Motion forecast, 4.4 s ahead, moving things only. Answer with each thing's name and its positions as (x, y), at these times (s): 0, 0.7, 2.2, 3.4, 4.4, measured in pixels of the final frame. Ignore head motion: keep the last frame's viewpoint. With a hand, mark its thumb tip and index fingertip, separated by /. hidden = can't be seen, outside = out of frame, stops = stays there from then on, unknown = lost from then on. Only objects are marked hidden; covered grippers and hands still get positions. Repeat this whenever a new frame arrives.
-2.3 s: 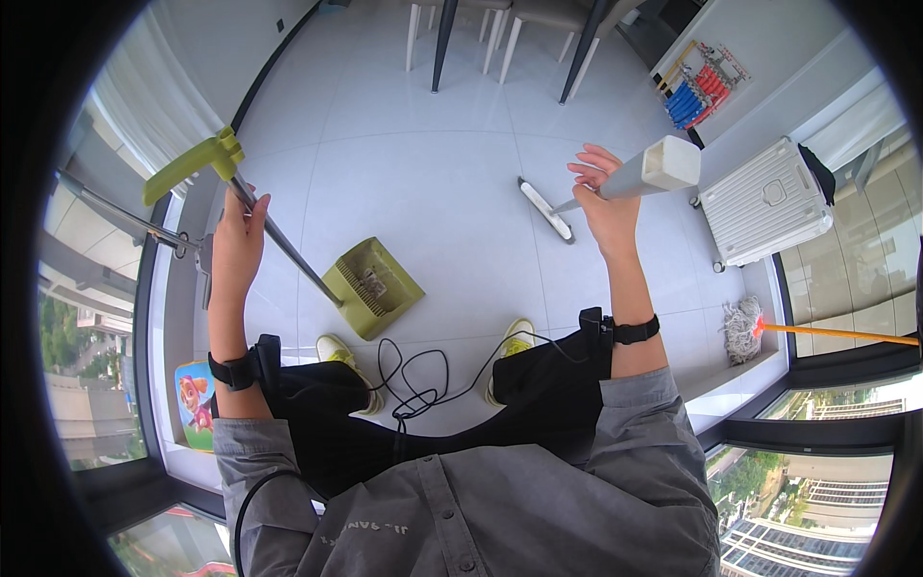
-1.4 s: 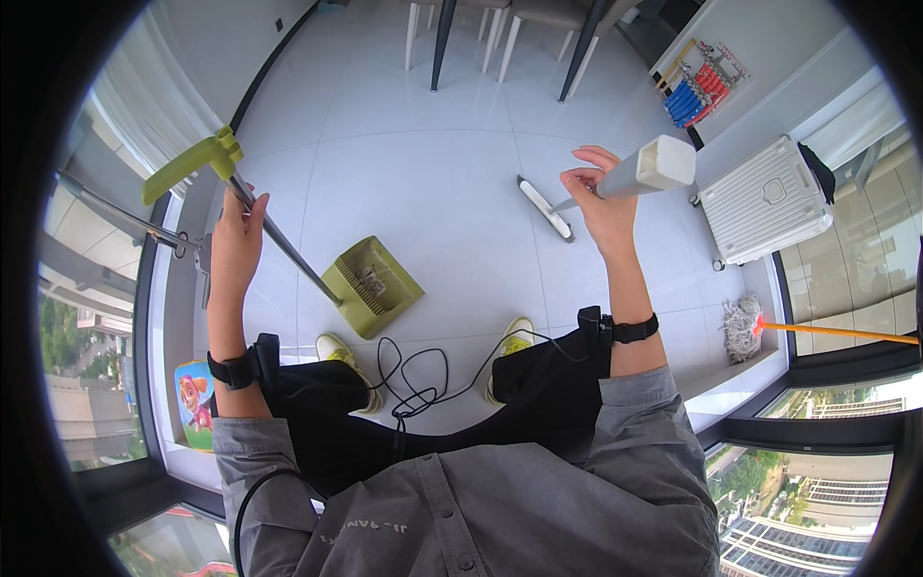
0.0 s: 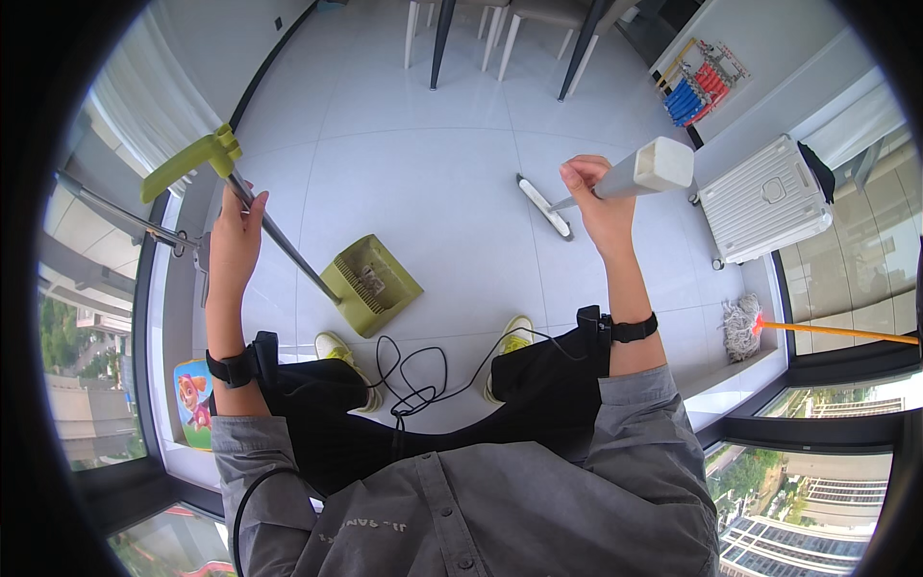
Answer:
green long-handled dustpan: (361, 284) (359, 286) (342, 293) (336, 293) (344, 290)
white and grey broom with metal handle: (570, 201) (571, 201) (557, 229) (520, 222) (508, 204)
left hand: (262, 195)/(248, 189) (262, 195)/(247, 187) (268, 189)/(253, 188) (236, 192)/(222, 203) (242, 191)/(224, 200)
right hand: (562, 171)/(566, 170) (575, 163)/(577, 175) (653, 189)/(653, 216) (604, 194)/(610, 209) (513, 205)/(504, 209)

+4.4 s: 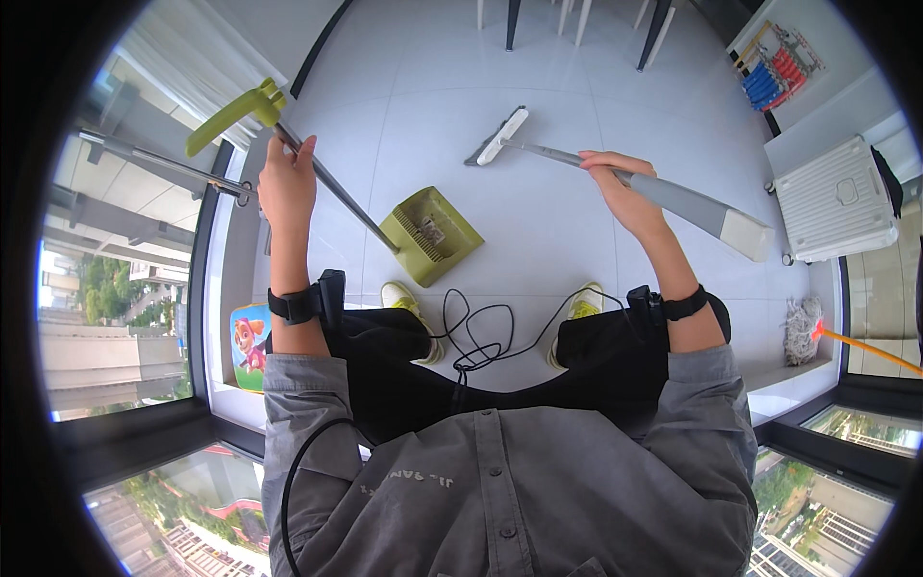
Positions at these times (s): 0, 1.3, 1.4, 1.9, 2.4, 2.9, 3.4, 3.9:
white and grey broom with metal handle: (594, 164) (652, 160) (645, 154) (613, 164) (638, 167) (650, 178) (665, 175) (680, 184)
right hand: (600, 166)/(590, 168) (694, 145)/(679, 144) (682, 144)/(667, 143) (640, 159)/(624, 158) (694, 150)/(675, 152) (712, 161)/(693, 165) (741, 157)/(730, 161) (771, 164)/(765, 170)

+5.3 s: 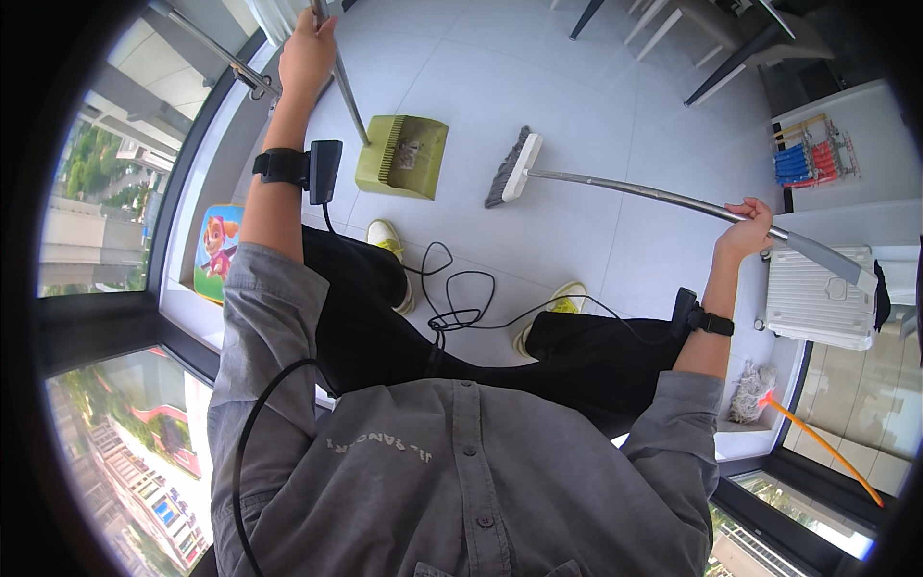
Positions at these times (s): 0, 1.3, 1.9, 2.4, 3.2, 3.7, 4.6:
green long-handled dustpan: (389, 156) (393, 155) (403, 159) (400, 161) (399, 163) (418, 173) hidden
white and grey broom with metal handle: (678, 199) (703, 233) (720, 226) (643, 183) (651, 198) (687, 204) (686, 208)
left hand: (338, 18)/(323, 15) (370, 13)/(354, 13) (378, 12)/(363, 14) (375, 12)/(359, 12) (359, 14)/(341, 16) (366, 18)/(348, 19) unknown
right hand: (757, 204)/(745, 198) (803, 258)/(793, 256) (788, 231)/(778, 234) (691, 175)/(678, 193) (730, 197)/(721, 210) (771, 200)/(761, 216) (766, 202)/(757, 218)

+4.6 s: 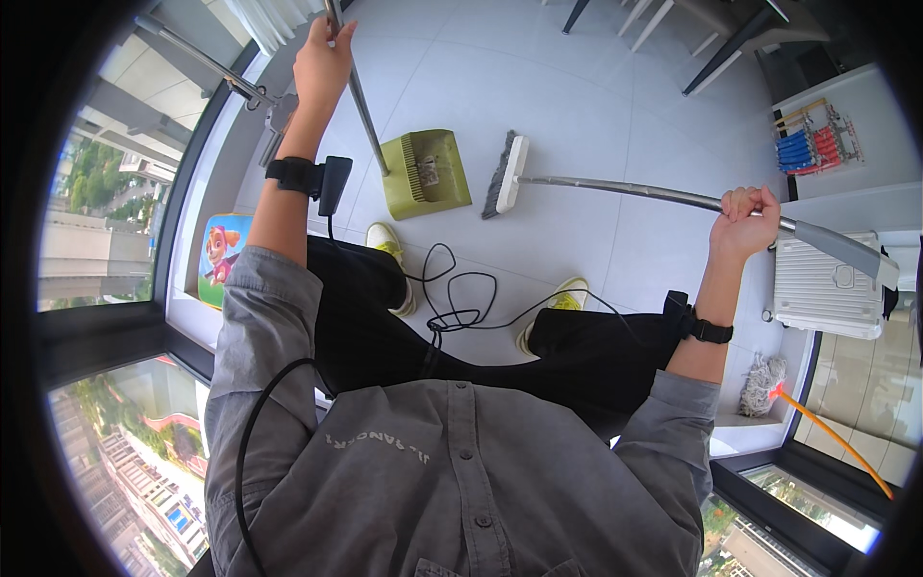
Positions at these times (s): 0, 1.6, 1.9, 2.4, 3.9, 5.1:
white and grey broom with metal handle: (682, 198) (714, 191) (722, 200) (758, 180) (677, 160) (748, 185)
right hand: (765, 187)/(756, 205) (783, 172)/(782, 193) (801, 192)/(796, 212) (899, 267)/(891, 281) (766, 132)/(763, 158) (860, 212)/(848, 240)

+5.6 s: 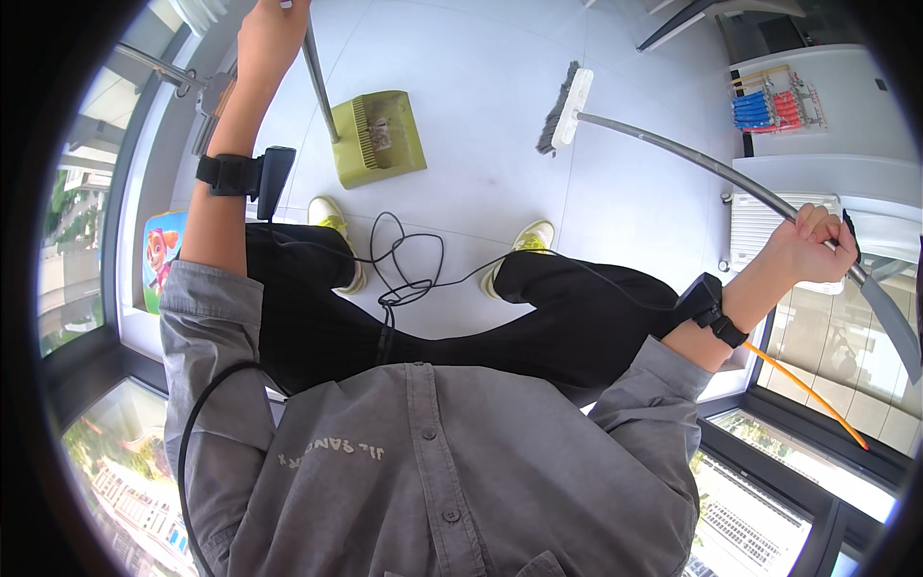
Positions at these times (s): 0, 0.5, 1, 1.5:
white and grey broom with metal handle: (736, 177) (720, 213) (694, 169) (694, 174)
right hand: (842, 227)/(830, 245) (850, 243)/(842, 254) (782, 149)/(771, 153) (800, 177)/(789, 189)

